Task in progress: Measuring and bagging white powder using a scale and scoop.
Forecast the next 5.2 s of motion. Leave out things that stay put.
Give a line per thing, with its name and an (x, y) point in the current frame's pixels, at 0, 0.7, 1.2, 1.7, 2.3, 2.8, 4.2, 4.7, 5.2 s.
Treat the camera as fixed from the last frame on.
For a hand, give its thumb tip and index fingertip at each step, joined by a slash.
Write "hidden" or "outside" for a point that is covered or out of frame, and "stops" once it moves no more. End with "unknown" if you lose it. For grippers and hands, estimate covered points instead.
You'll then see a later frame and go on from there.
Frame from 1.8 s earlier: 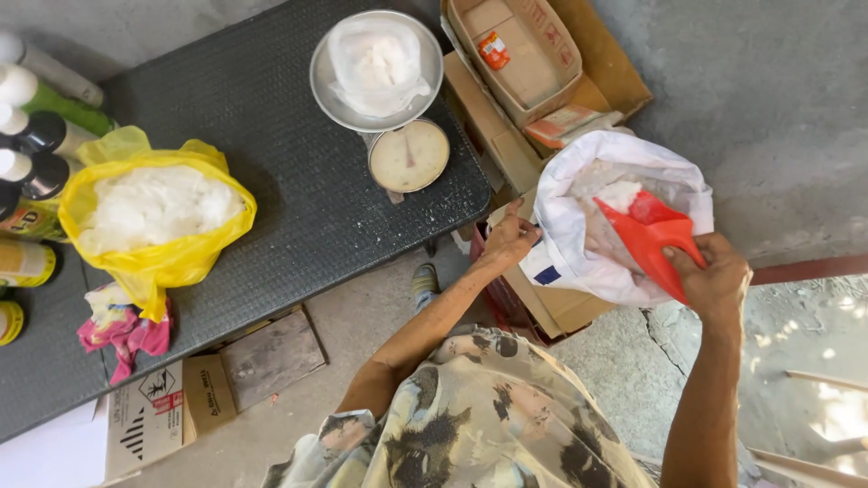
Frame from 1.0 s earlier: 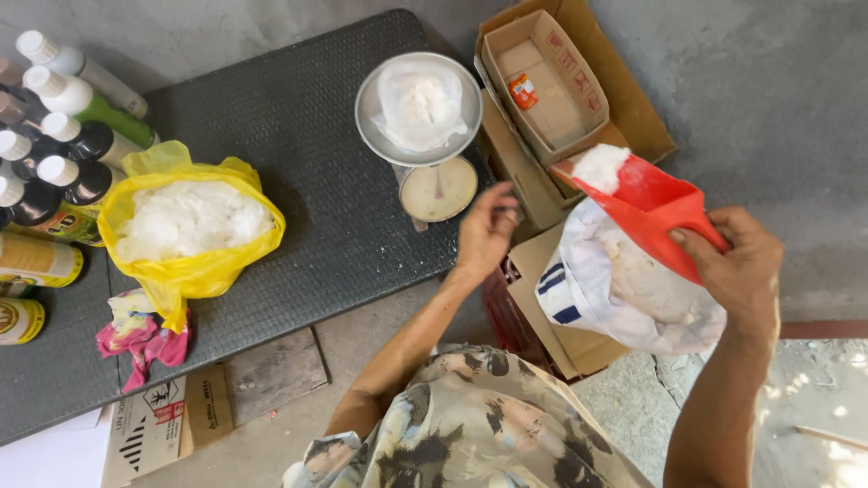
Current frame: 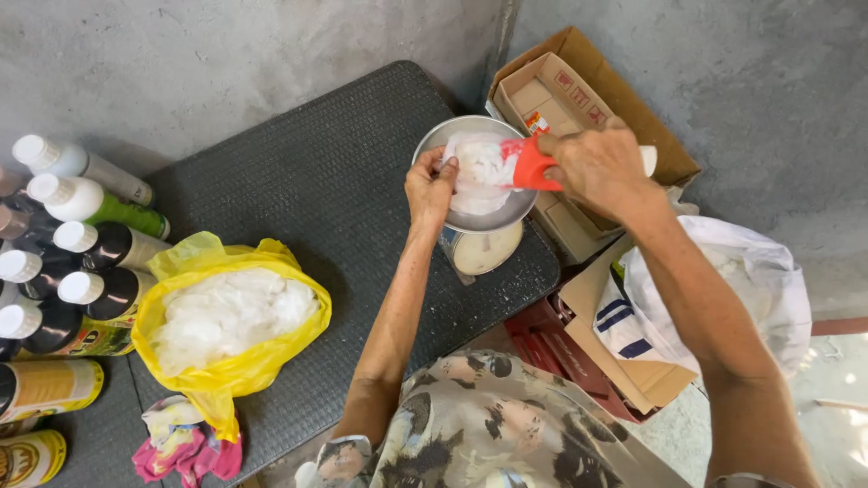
red plastic scoop: (534, 163) (532, 149) (659, 173) (785, 320) (812, 319) (776, 296) (636, 195) (528, 156) (515, 158)
small clear plastic bag of white powder: (477, 171) (476, 164) (489, 157) (489, 157) (489, 157) (489, 157) (489, 157) (470, 164) (469, 165)
left hand: (453, 159)/(449, 149) (456, 159)/(444, 137) (489, 177)/(464, 146) (654, 273)/(656, 247) (691, 311)/(697, 289) (688, 300)/(687, 275) (485, 233)/(467, 209) (447, 161)/(430, 137) (446, 162)/(435, 134)
right hand: (551, 179)/(544, 150) (561, 163)/(559, 139) (693, 197)/(717, 191) (814, 328)/(824, 325) (828, 335)/(847, 324) (787, 313)/(804, 300) (671, 201)/(685, 182) (559, 161)/(547, 147) (531, 168)/(525, 144)

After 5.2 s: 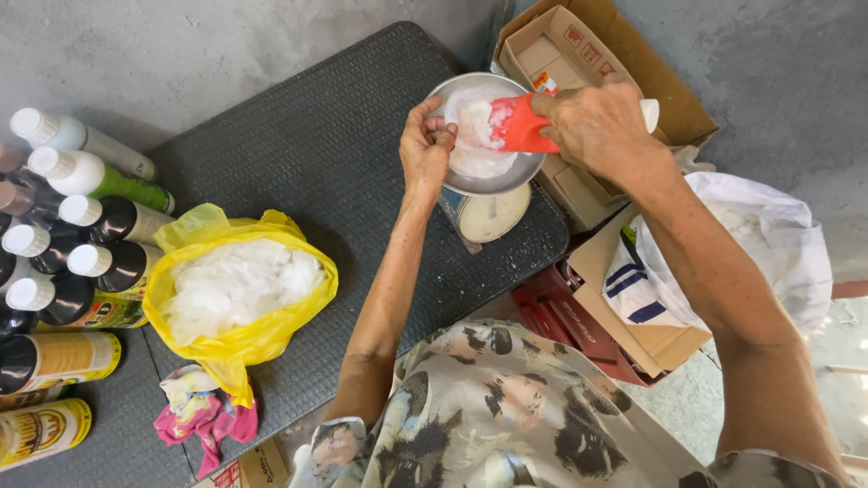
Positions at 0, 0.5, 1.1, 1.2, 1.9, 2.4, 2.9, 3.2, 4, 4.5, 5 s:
red plastic scoop: (523, 123) (553, 119) (833, 271) (844, 297) (772, 276) (765, 278) (823, 296) (862, 284) (566, 119) (507, 114) (509, 120)
left hand: (450, 130)/(438, 100) (451, 129)/(435, 98) (635, 208)/(634, 177) (670, 236)/(670, 206) (726, 302)/(723, 273) (704, 286)/(707, 258) (711, 283)/(712, 258) (697, 283)/(698, 257) (459, 137)/(421, 123) (439, 116)/(439, 106) (441, 121)/(435, 103)
right hand: (540, 134)/(535, 107) (578, 134)/(587, 109) (857, 278)/outside (856, 303)/outside (771, 286)/(789, 271) (770, 286)/(787, 271) (839, 305)/(861, 292) outside (595, 124)/(607, 96) (539, 113)/(529, 107) (546, 120)/(535, 113)

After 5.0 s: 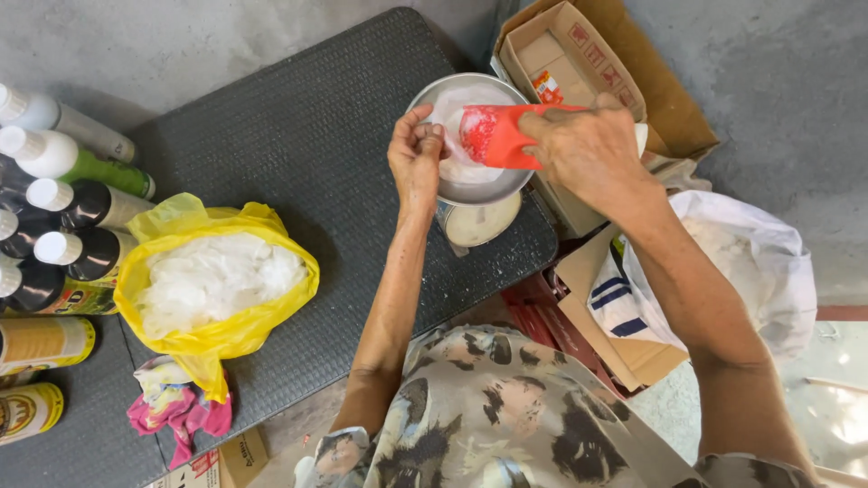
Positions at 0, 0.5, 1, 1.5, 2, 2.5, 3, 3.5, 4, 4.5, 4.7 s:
red plastic scoop: (506, 137) (682, 181) (783, 314) (729, 287) stops
small clear plastic bag of white powder: (461, 140) (489, 136) (515, 156) (515, 156) (515, 156) (515, 156) (491, 138) (482, 141) (478, 101) (482, 88) (485, 84)
left hand: (436, 129)/(431, 109) (467, 157)/(449, 133) (663, 255)/(668, 231) (756, 295)/(747, 280) (798, 305)/(783, 273) (709, 298)/(745, 260) (486, 146)/(447, 108) (463, 146)/(448, 131) (438, 84)/(444, 82) (451, 79)/(450, 74) (450, 51)/(444, 47)
right hand: (544, 139)/(534, 132) (717, 204)/(745, 188) (798, 321)/(819, 305) outside (810, 279)/(802, 253) (849, 226)/(846, 216) (549, 123)/(547, 108) (503, 124)/(512, 105) (501, 39)/(501, 30) (500, 17)/(502, 4) outside

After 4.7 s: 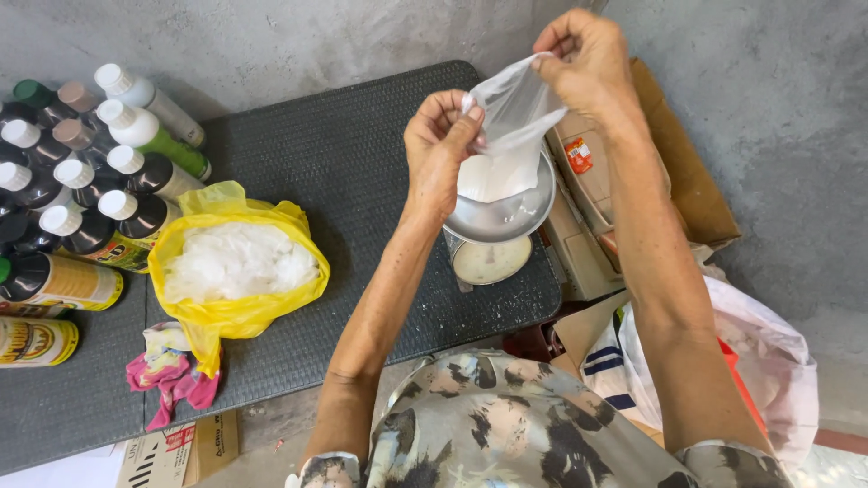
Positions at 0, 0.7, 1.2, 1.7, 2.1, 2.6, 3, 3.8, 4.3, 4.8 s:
small clear plastic bag of white powder: (505, 140) (504, 126) (514, 152) (498, 159) (505, 162) (514, 160) (517, 163) (524, 171) (505, 176) (506, 172)
left hand: (476, 109)/(472, 105) (454, 49)/(451, 40) (539, 95)/(540, 79) (485, 201)/(457, 133) (516, 201)/(504, 148) (501, 177)/(494, 169) (500, 189)/(513, 190) (494, 179)/(501, 166) (519, 216)/(493, 144) (479, 190)/(502, 153)
right hand: (535, 62)/(540, 49) (528, 194)/(535, 118) (482, 172)/(489, 120) (488, 146)/(495, 121) (487, 139)/(495, 124) (503, 120)/(513, 106) (528, 93)/(539, 82) (620, 92)/(609, 78) (513, 166)/(514, 163) (520, 173)/(523, 165)

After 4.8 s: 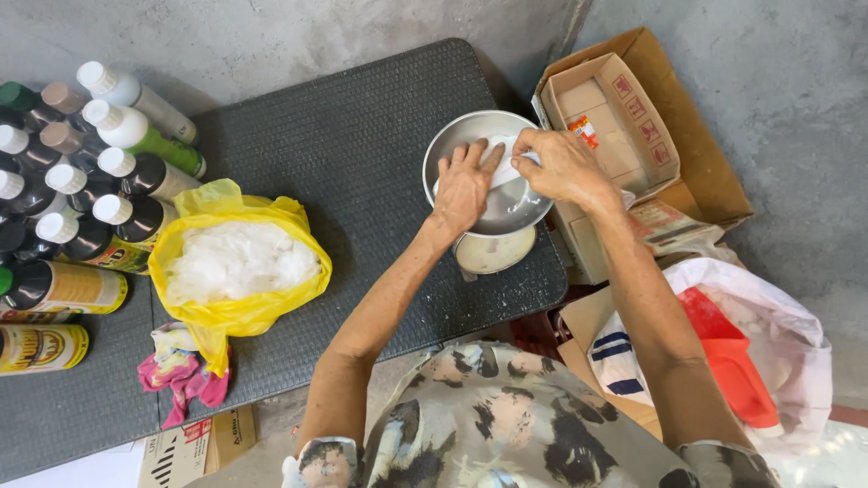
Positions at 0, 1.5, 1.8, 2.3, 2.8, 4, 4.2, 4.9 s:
small clear plastic bag of white powder: (502, 163) (478, 179) (473, 170) (565, 203) (407, 249) (368, 297) (373, 295) (370, 288)
left hand: (474, 182)/(497, 143) (491, 181)/(491, 169) (473, 155)/(474, 142) (544, 186)/(545, 174) (385, 226)/(386, 219) (359, 285)/(360, 282) stops
right hand: (515, 164)/(518, 156) (588, 144)/(584, 161) (552, 184)/(549, 201) (498, 224)/(488, 208) (426, 222)/(421, 218) (385, 281)/(388, 273) (396, 297)/(395, 290) (368, 246)/(368, 243)

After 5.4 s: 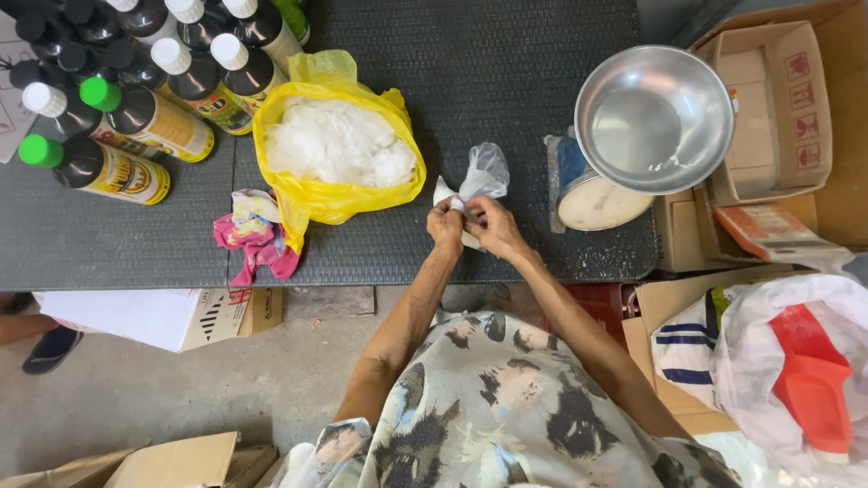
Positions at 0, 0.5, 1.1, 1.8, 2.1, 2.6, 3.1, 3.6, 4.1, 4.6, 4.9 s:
small clear plastic bag of white powder: (469, 201) (466, 198) (455, 203) (456, 210) (455, 208) (463, 217) (473, 212) (483, 197) (460, 108) stops
left hand: (457, 198)/(459, 198) (453, 201)/(454, 198) (458, 208)/(451, 204) (461, 209)/(461, 203) (451, 206)/(454, 205) (460, 216)/(457, 204) (481, 225)/(471, 200) (482, 196)/(476, 188) (460, 110)/(450, 100) (550, 125)/(534, 119) (607, 138)/(571, 112)
right hand: (467, 225)/(469, 206) (460, 213)/(462, 208) (468, 202)/(470, 199) (464, 202)/(466, 201) (460, 213)/(460, 210) (471, 218)/(472, 215) (487, 204)/(480, 199) (517, 236)/(510, 231) (532, 241)/(522, 239) (566, 260)/(560, 255) (563, 285)/(556, 277)

